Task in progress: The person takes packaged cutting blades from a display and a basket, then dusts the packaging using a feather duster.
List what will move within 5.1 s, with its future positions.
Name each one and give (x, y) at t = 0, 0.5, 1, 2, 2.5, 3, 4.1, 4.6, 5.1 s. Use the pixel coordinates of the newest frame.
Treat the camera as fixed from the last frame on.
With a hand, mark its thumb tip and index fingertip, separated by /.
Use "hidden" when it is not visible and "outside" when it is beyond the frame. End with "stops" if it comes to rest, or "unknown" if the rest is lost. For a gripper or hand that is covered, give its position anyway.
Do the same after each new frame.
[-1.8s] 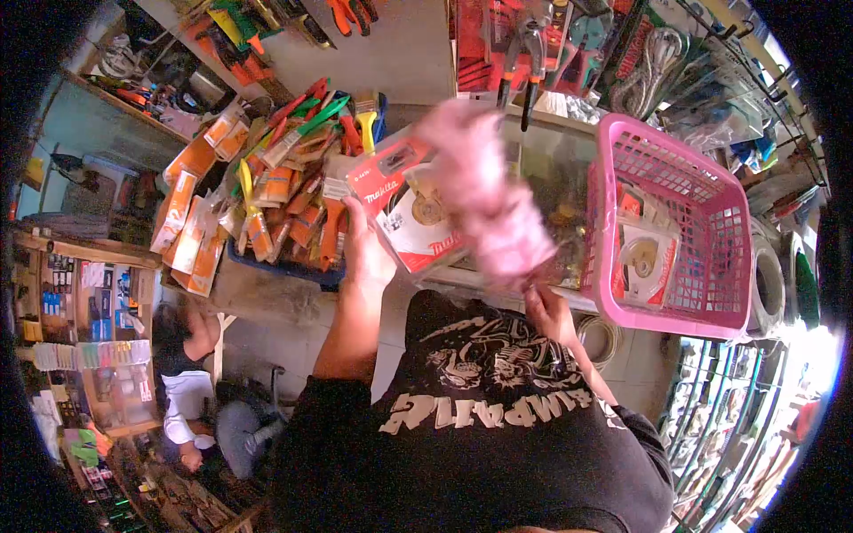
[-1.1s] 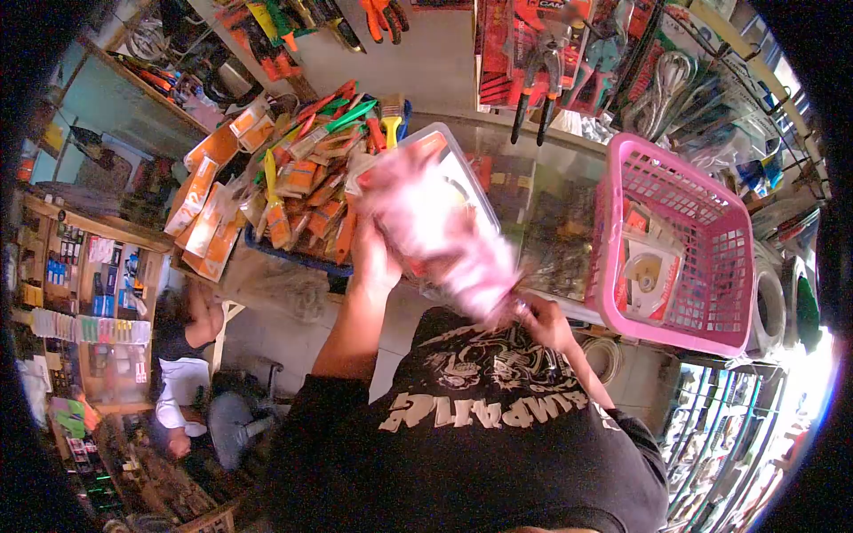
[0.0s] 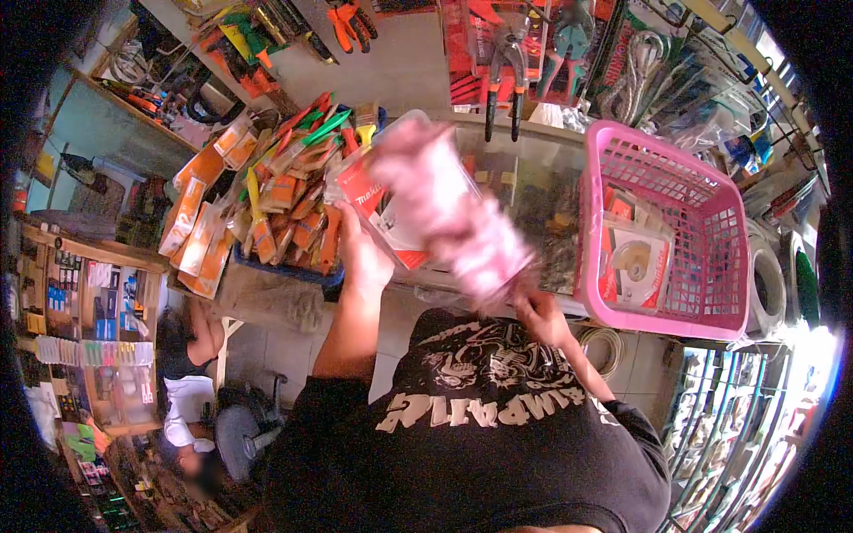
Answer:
pink feather duster: (453, 217) (431, 244) (423, 251) (437, 188) (419, 188) (382, 216) (392, 206) (371, 229) (370, 251)
Makita cutting blade in red and white package: (405, 195) (426, 181) (419, 183) (355, 179) (340, 191) (328, 193) (315, 213) (327, 209) (323, 210)
left hand: (351, 200)/(364, 173) (342, 190)/(377, 170) (343, 197)/(374, 174) (309, 175)/(343, 157) (293, 193)/(322, 175) (279, 200)/(309, 186) (270, 210)/(301, 193) (274, 212)/(307, 194) (279, 212)/(309, 192)
right hand: (510, 303)/(509, 293) (507, 309)/(509, 301) (503, 309)/(500, 298) (469, 280)/(479, 276) (456, 283)/(465, 292) (429, 286)/(445, 291) (423, 295)/(434, 291) (416, 296)/(427, 304) (416, 310)/(429, 308)

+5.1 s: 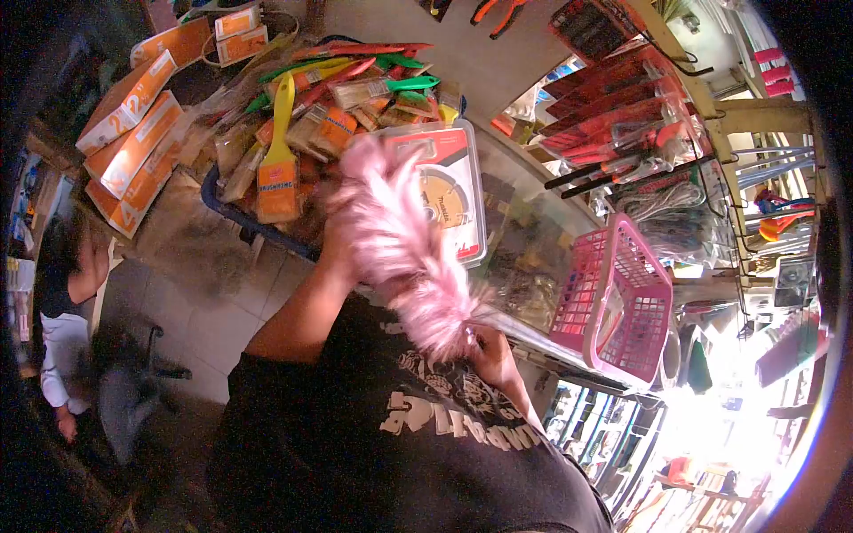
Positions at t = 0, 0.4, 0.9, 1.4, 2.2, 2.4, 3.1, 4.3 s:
pink feather duster: (407, 251) (473, 212) (473, 214) (448, 220) (427, 243) (406, 249) (483, 209) (403, 236)
Makita cutting blade in red and white package: (426, 197) (406, 202) (403, 205) (402, 207) (432, 201) (431, 197) (414, 206) (431, 190)
left hand: (356, 168)/(400, 159) (356, 171)/(392, 158) (351, 172)/(387, 161) (343, 176)/(380, 166) (386, 216)/(381, 193) (398, 192)/(388, 160) (347, 175)/(383, 161) (347, 173)/(378, 164)

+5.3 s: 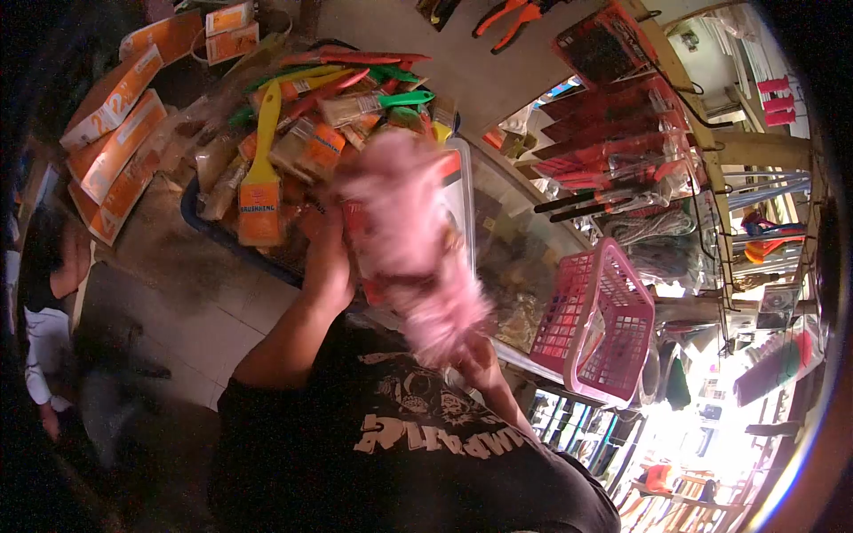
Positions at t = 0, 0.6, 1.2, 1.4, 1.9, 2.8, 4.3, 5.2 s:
pink feather duster: (416, 251) (455, 222) (430, 247) (399, 259) (456, 256) (502, 316) (529, 311) (534, 312)
Makita cutting blade in red and white package: (411, 223) (398, 225) (406, 226) (420, 226) (447, 260) (542, 302) (572, 333) (573, 317)
left hand: (330, 196)/(362, 181) (332, 192)/(374, 178) (334, 201)/(367, 186) (340, 203)/(367, 195) (403, 224)/(421, 208) (523, 289)/(524, 270) (573, 335)/(569, 294) (576, 316)/(566, 280)
right hand: (459, 346)/(449, 349) (463, 331)/(458, 341) (466, 338)/(459, 345) (461, 342)/(453, 339) (488, 356)/(477, 349) (528, 387)/(518, 379) (533, 391)/(522, 378) (537, 395)/(524, 379)

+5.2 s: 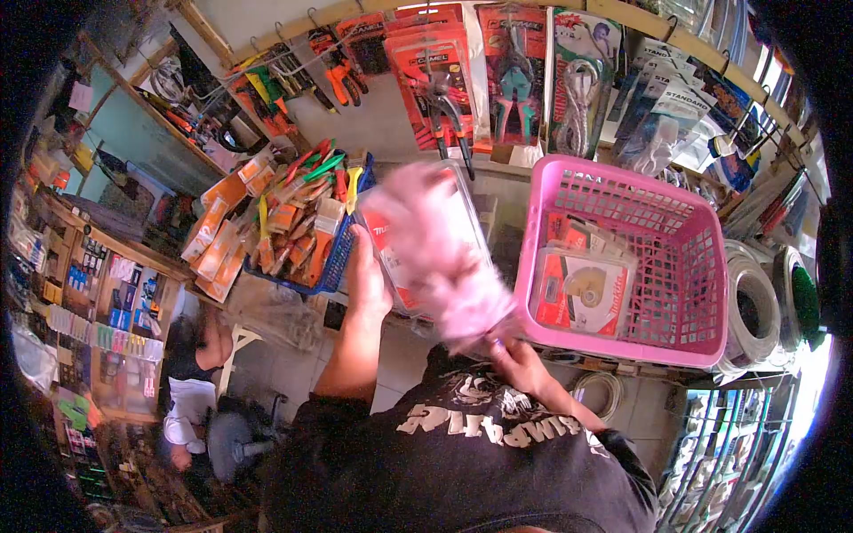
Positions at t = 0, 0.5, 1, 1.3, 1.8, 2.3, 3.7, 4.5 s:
pink feather duster: (443, 260) (456, 245) (447, 246) (446, 242) (423, 220) (388, 219) (367, 211) (360, 215)
Makita cutting blade in red and white package: (421, 240) (403, 252) (408, 243) (391, 237) (347, 211) (321, 217) (306, 222) (304, 224)
left hand: (364, 230)/(387, 213) (343, 238)/(375, 220) (349, 229)/(382, 214) (334, 222)/(370, 204) (299, 200)/(336, 187) (284, 207)/(316, 197) (279, 219)/(300, 207) (280, 219)/(298, 206)
right hand: (490, 352)/(487, 340) (489, 340)/(483, 339) (490, 339)/(487, 337) (482, 335)/(476, 334) (441, 311)/(441, 318) (398, 298)/(401, 315) (372, 284)/(386, 297) (365, 287)/(376, 296)

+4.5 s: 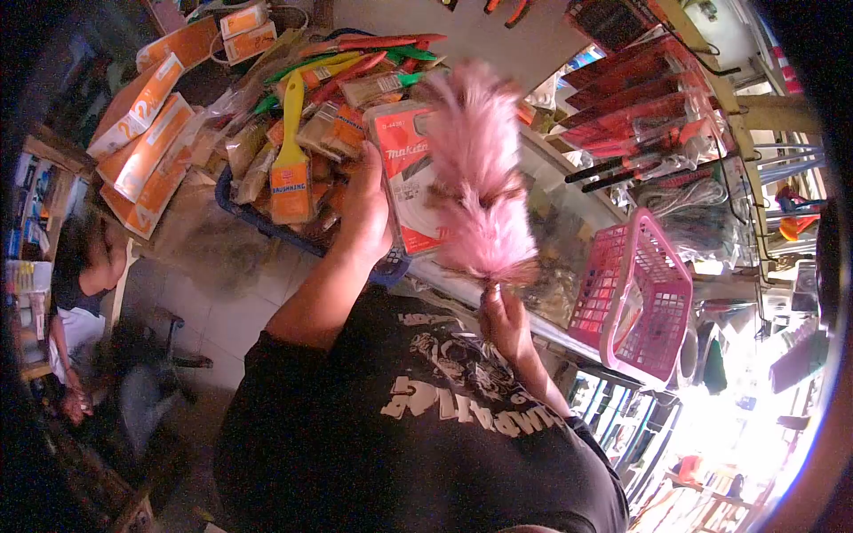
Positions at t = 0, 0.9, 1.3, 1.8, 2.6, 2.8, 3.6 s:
pink feather duster: (480, 181) (403, 226) (466, 196) (473, 195) (493, 187) (427, 217) (435, 217)
Makita cutting blade in red and white package: (424, 176) (450, 171) (436, 178) (434, 179) (435, 182) (458, 171) (466, 173)
left hand: (376, 146)/(407, 132) (366, 145)/(407, 141) (369, 147)/(407, 142) (410, 167)/(417, 156) (370, 147)/(411, 141) (376, 148)/(411, 138) (387, 145)/(413, 134)
right hand: (484, 296)/(474, 298) (481, 307)/(474, 307) (493, 303)/(483, 311) (502, 294)/(496, 308) (500, 300)/(492, 306) (489, 308)/(483, 313) (490, 312)/(483, 309)

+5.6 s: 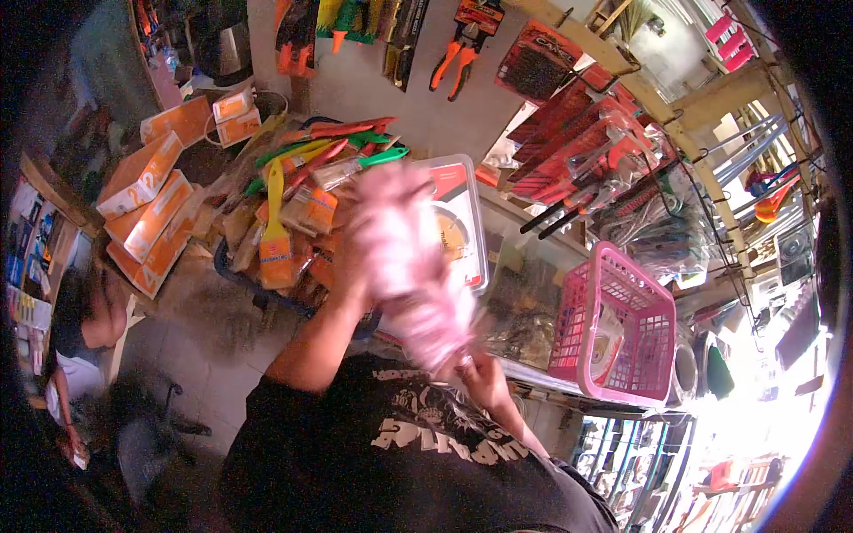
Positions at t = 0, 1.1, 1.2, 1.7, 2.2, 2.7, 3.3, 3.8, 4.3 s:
pink feather duster: (413, 269) (504, 252) (523, 261) (509, 281) (439, 267) (476, 247) (455, 244) (431, 245) (403, 253)
Makita cutting blade in red and white package: (429, 229) (417, 241) (420, 241) (438, 231) (400, 239) (435, 234) (422, 237) (407, 234) (387, 243)
left hand: (371, 221)/(405, 202) (352, 220)/(389, 213) (351, 219)/(388, 212) (401, 210)/(387, 200) (398, 192)/(450, 190) (364, 184)/(439, 173) (395, 196)/(429, 190) (346, 204)/(391, 181) (316, 224)/(365, 205)
right hand: (460, 355)/(460, 350) (513, 340)/(499, 362) (524, 343)/(508, 366) (512, 366)/(491, 388) (466, 369)/(458, 367) (485, 348)/(483, 367) (469, 349)/(461, 359) (461, 350)/(451, 352) (455, 347)/(454, 356)

